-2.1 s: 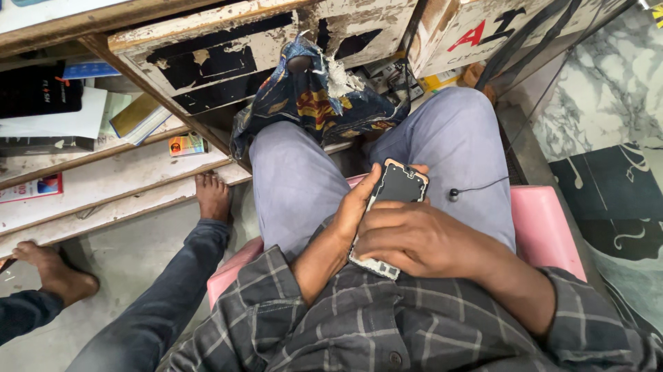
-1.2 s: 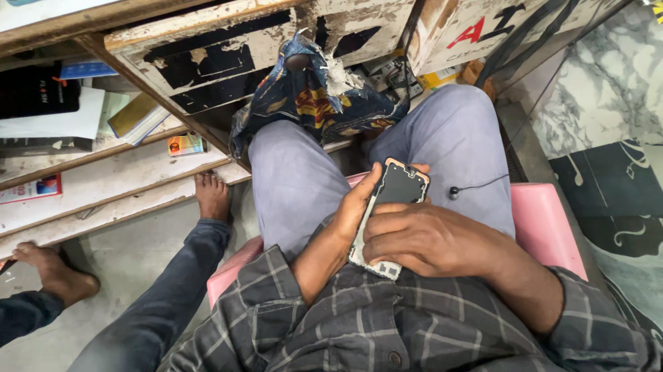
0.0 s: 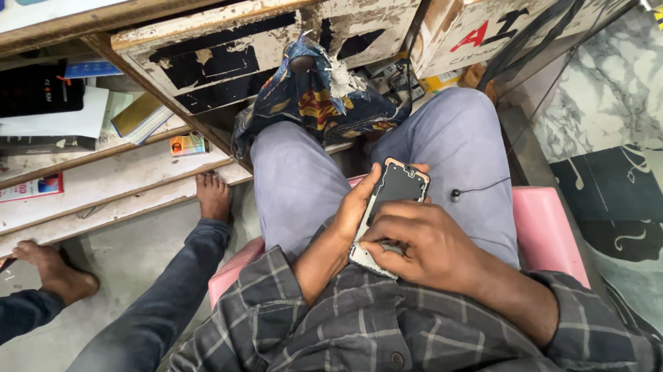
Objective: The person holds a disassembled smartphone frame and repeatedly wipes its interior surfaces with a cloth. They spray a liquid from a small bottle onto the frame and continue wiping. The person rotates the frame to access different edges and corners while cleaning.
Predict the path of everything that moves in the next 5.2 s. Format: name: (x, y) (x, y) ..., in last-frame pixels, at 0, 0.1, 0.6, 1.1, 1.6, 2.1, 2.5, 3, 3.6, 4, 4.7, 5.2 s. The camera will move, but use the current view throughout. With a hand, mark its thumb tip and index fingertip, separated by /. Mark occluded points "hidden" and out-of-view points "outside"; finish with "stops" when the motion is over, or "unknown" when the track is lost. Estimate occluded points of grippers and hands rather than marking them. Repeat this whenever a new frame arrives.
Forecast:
disassembled smartphone frame: (390, 218) (389, 219) (390, 217) (390, 216) (359, 185) (381, 176) (400, 241) (383, 228) (395, 233) (392, 239) stops
left hand: (376, 161)/(422, 170) (376, 162)/(422, 171) (377, 161)/(425, 169) (378, 158)/(425, 165) (308, 144)/(365, 125) (271, 174)/(318, 80) (366, 155)/(464, 190) (385, 169)/(427, 202) (399, 185)/(421, 213) (395, 190)/(420, 231) (396, 192)/(420, 228) (400, 190)/(423, 217)
right hand: (367, 253)/(371, 242) (368, 253)/(371, 242) (373, 271)/(364, 259) (386, 270)/(378, 258) (415, 183)/(413, 178) (444, 202)/(441, 199) (439, 213)/(431, 208) (377, 226)/(372, 216) (357, 245)/(355, 234) (384, 224)/(364, 203) (381, 214)/(378, 204) (356, 252)/(352, 241)

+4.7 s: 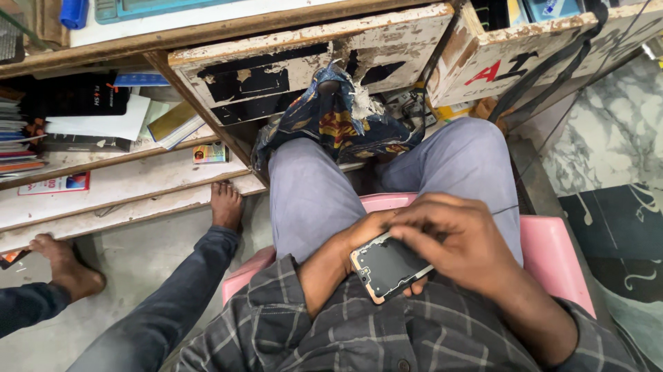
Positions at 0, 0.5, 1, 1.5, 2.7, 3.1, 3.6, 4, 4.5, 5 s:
disassembled smartphone frame: (404, 258) (406, 258) (409, 257) (408, 257) (406, 258) (406, 263) (410, 258) (411, 247) (405, 240) (409, 239)
left hand: (409, 213)/(431, 249) (413, 211)/(435, 239) (414, 210)/(444, 230) (419, 210)/(434, 238) (415, 216)/(441, 233) (419, 216)/(444, 233) (418, 213)/(445, 226) (412, 201)/(448, 205) (398, 185)/(444, 210) (398, 188)/(441, 227)
right hand: (397, 232)/(395, 223) (372, 267)/(368, 257) (367, 262)/(367, 250) (372, 262)/(371, 253) (363, 265)/(363, 254) (363, 260)/(363, 251) (365, 261)/(376, 249) (375, 256)/(385, 247) (407, 222)/(411, 211) (429, 194)/(433, 188)

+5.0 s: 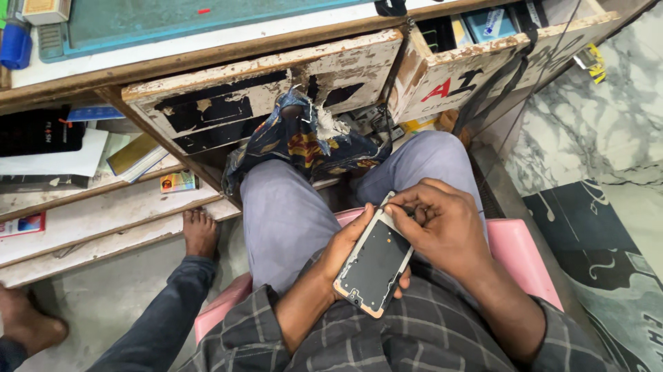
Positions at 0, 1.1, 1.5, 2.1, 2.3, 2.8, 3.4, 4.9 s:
disassembled smartphone frame: (379, 254) (380, 256) (378, 253) (379, 251) (374, 248) (372, 241) (373, 240) (375, 248)
left hand: (365, 204)/(408, 240) (372, 204)/(406, 237) (368, 201)/(411, 210) (366, 198)/(407, 235) (360, 198)/(404, 207) (356, 194)/(396, 187) (356, 193)/(394, 186) (354, 199)/(401, 198)
right hand: (393, 209)/(396, 203) (398, 205)/(399, 195) (384, 231)/(376, 219) (390, 216)/(389, 204) (391, 216)/(390, 200) (346, 277)/(350, 265) (349, 273)/(353, 261) (370, 241)/(375, 232)

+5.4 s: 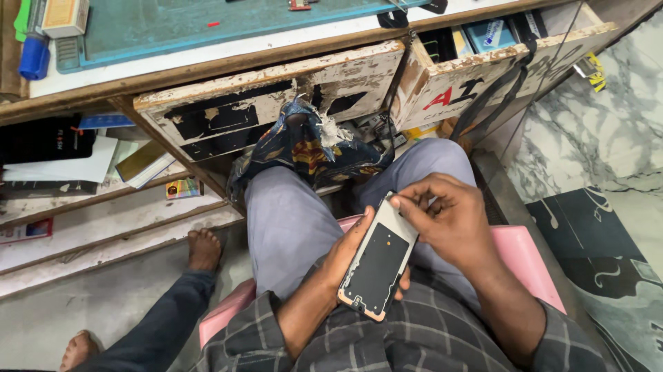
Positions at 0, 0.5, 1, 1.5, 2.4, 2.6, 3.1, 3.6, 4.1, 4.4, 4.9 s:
disassembled smartphone frame: (380, 257) (385, 255) (399, 254) (400, 251) (401, 248) (402, 248) (407, 253) (406, 253) (409, 252) stops
left hand: (366, 208)/(408, 240) (368, 208)/(410, 240) (374, 216)/(390, 182) (375, 224)/(383, 179) (378, 235)/(388, 189) (381, 237)/(388, 190) (389, 246)/(392, 190) (387, 246)/(390, 192) (391, 251)/(393, 192) stops
right hand: (397, 203)/(402, 201) (402, 193)/(408, 193) (401, 192)/(409, 193) (411, 189)/(417, 194) (394, 201)/(400, 201) (407, 191)/(410, 192) (405, 201)/(416, 209) (408, 200)/(414, 206) (410, 201)/(416, 204) (409, 201)/(416, 207) (410, 198)/(416, 199)

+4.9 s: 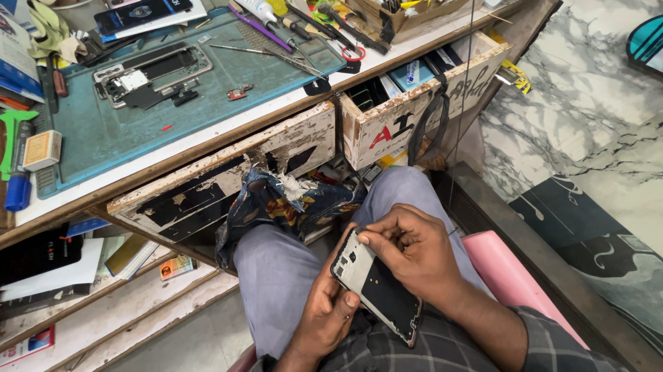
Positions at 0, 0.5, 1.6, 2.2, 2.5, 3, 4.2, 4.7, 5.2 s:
disassembled smartphone frame: (377, 285) (377, 287) (377, 290) (378, 299) (380, 299) (381, 297) (377, 296) (376, 302) (374, 301)
left hand: (353, 294)/(351, 233) (354, 296)/(352, 233) (344, 283)/(349, 226) (343, 281)/(358, 246) (343, 284)/(361, 253) (347, 283)/(360, 233) (312, 257)/(352, 229) (316, 259)/(356, 237) (314, 258)/(350, 229)
right hand: (364, 237)/(371, 236) (375, 232)/(367, 218) (381, 215)/(384, 215) (356, 240)/(358, 230) (357, 239)/(360, 227) (378, 231)/(378, 221) (364, 252)/(358, 235) (334, 267)/(334, 255) (334, 268)/(333, 257)

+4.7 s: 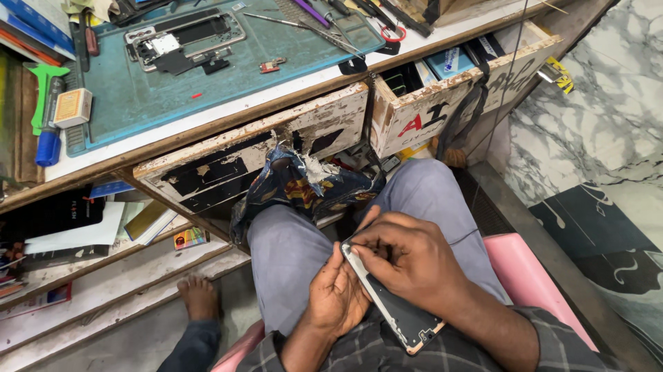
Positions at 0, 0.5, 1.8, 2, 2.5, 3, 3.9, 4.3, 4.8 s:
left hand: (336, 241)/(376, 225) (334, 240)/(372, 216) (334, 242)/(374, 220) (334, 241)/(374, 219) (332, 241)/(368, 214) (333, 245)/(367, 218) stops

